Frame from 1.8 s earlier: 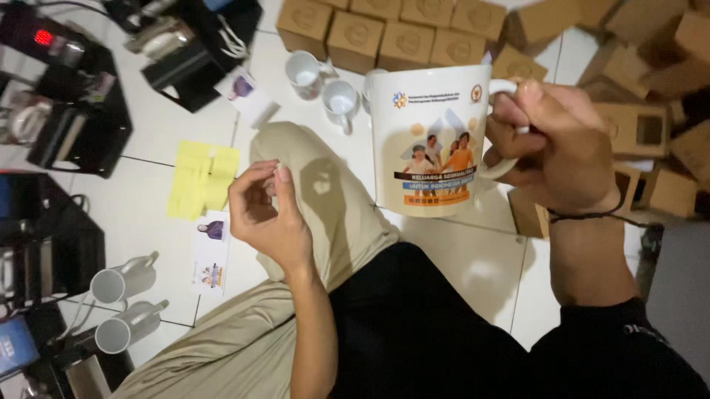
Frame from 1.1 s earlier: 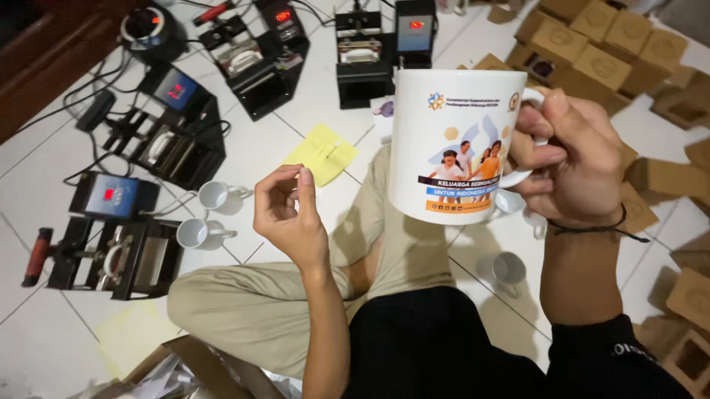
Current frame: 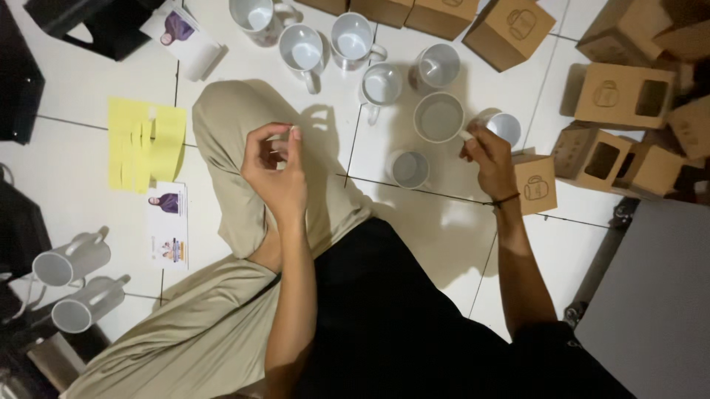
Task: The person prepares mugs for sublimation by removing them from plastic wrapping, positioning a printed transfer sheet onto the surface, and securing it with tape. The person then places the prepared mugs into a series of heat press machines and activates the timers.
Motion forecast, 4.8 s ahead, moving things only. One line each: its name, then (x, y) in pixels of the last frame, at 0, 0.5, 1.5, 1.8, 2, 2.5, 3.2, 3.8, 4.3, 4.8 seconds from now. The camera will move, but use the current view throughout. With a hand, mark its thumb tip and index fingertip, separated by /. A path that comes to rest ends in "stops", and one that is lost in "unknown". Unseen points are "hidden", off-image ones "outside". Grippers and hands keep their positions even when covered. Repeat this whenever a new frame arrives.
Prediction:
white mug with family print: (439, 117) (419, 124) (409, 123) (409, 123) (409, 123) (409, 123) (409, 123) hidden hidden hidden
curled printed transfer sheet: (186, 40) (186, 40) (186, 40) (186, 40) (186, 40) (192, 45) (120, 142) (106, 322) outside outside
left hand: (297, 136)/(286, 137) (280, 141)/(268, 141) (227, 158)/(202, 152) (202, 156)/(175, 149) (190, 126)/(166, 111) (176, 54)/(163, 56) (103, 174)/(90, 165) (107, 350)/(90, 358) outside outside
right hand: (471, 143)/(466, 154) (445, 140)/(440, 154) (276, 134)/(275, 142) (187, 143)/(198, 137) (198, 107)/(200, 107) (221, 69)/(223, 60) (110, 159)/(116, 160) (134, 315)/(119, 306) outside outside

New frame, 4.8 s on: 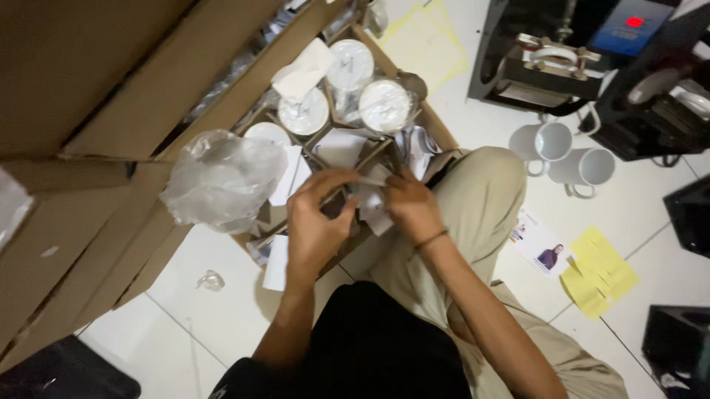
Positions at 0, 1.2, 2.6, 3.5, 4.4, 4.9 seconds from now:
curled printed transfer sheet: (374, 199) (383, 185) stops
white mug: (551, 59) (551, 59) (539, 53) (687, 103) outside outside
left hand: (357, 202)/(360, 179) (507, 139)/(525, 82) (519, 148)/(524, 97) (546, 187)/(544, 175) outside outside
right hand: (387, 199)/(389, 199) (593, 1)/outside (552, 57)/(559, 60) (699, 162)/(694, 163) outside outside

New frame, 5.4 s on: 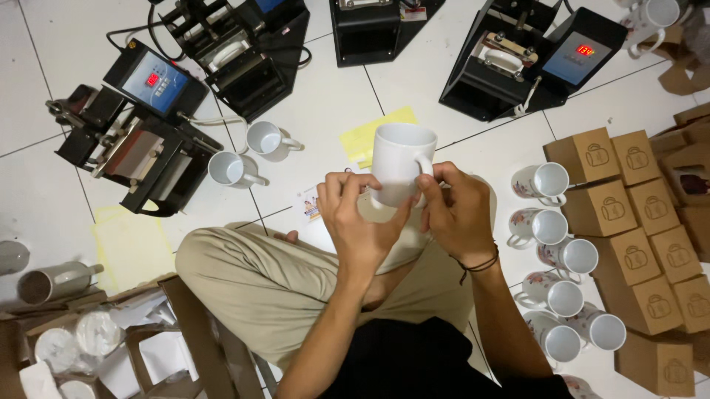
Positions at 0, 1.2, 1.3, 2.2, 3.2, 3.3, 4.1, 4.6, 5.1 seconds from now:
white mug: (402, 163) (423, 183) (423, 192) (536, 271) (499, 284) (499, 284) hidden hidden hidden
white mug: (266, 140) (266, 140) (266, 140) (266, 140) (266, 140) (266, 140) (192, 124) (134, 124) (134, 141)
left hand: (408, 201)/(376, 199) (400, 197)/(389, 224) (398, 202)/(378, 224) (487, 289)/(471, 298) (202, 235)/(196, 245) (170, 231)/(165, 228) (139, 221)/(134, 230) (134, 216)/(127, 234) (133, 217)/(126, 233)
right hand: (427, 182)/(420, 193) (446, 209)/(438, 215) (450, 215)/(438, 223) (524, 312)/(513, 313) (502, 309)/(516, 313) (479, 273)/(478, 266) (214, 116)/(216, 111) (140, 113)/(146, 114) (142, 132)/(147, 133)

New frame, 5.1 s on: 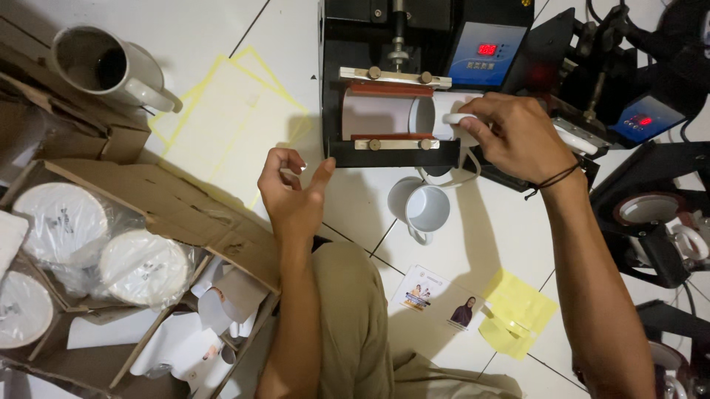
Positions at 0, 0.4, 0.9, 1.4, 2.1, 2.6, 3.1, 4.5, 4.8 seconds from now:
white mug: (442, 116) (443, 117) (432, 116) (366, 116) (392, 126) stops
heat press lever with red grip: hidden hidden hidden hidden hidden hidden outside (444, 45) (444, 45)
right hand: (462, 124)/(459, 126) (461, 128)/(462, 129) (448, 120)/(450, 124) (378, 134)/(382, 124) outside unknown

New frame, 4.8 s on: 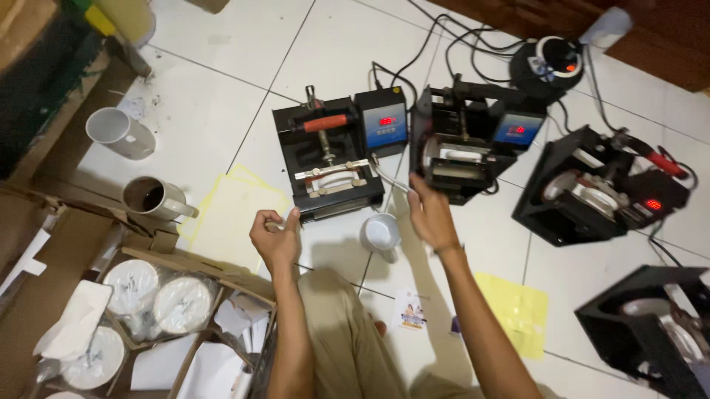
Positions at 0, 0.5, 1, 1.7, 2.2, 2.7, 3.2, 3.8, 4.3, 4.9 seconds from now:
white mug: (455, 154) (455, 154) (455, 154) (455, 154) (455, 154) (455, 154) (449, 166) (451, 144) (598, 349) outside
heat press lever with black grip: (479, 91) (479, 91) (485, 94) (485, 107) (499, 46) (464, 52) (459, 55) (459, 55) hidden hidden
left hand: (296, 221)/(284, 228) (436, 242)/(438, 215) (440, 221)/(446, 178) (440, 238)/(451, 197) (449, 230)/(448, 195) (444, 228)/(447, 194) (447, 230)/(447, 195) (458, 241)/(448, 203) (439, 225)/(444, 195) (442, 238)/(447, 198)
right hand: (413, 199)/(410, 181) (512, 276)/(514, 252) (491, 116)/(494, 88) (506, 123)/(494, 122) (477, 78)/(471, 74) (461, 70)/(469, 68) (467, 172)/(461, 171) (492, 162)/(479, 171) outside/(579, 396) outside

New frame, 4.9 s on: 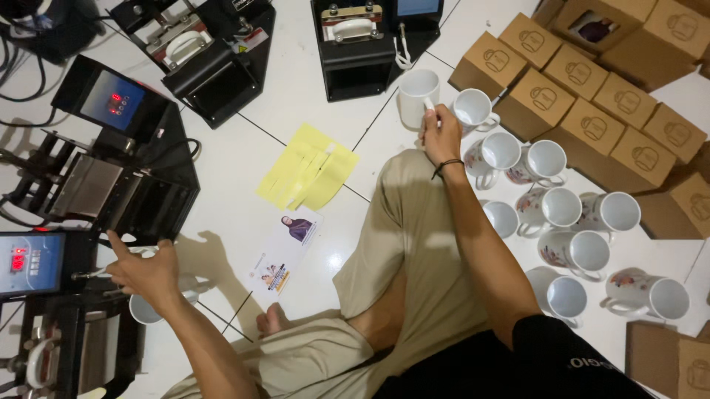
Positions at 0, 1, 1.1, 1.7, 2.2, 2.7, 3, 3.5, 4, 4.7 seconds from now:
white mug: (150, 306) (150, 306) (150, 306) (160, 243) (79, 160) (85, 167) (79, 174) (53, 220) (58, 221) (60, 212)
left hand: (162, 252)/(107, 239) (166, 246)/(105, 245) (160, 247)/(96, 248) (121, 269)/(97, 246) (107, 267)/(97, 245) (107, 266)/(96, 245) (108, 265)/(97, 244) (107, 266)/(94, 245) (108, 264)/(95, 244) (113, 260)/(104, 235)
right hand: (431, 113)/(427, 127) (270, 287)/(243, 275) (217, 302)/(196, 289) (202, 212)/(195, 209) (112, 148)/(108, 146) (110, 152)/(109, 150) (98, 158)/(96, 157) (71, 209)/(69, 208) (73, 211)/(70, 210) outside

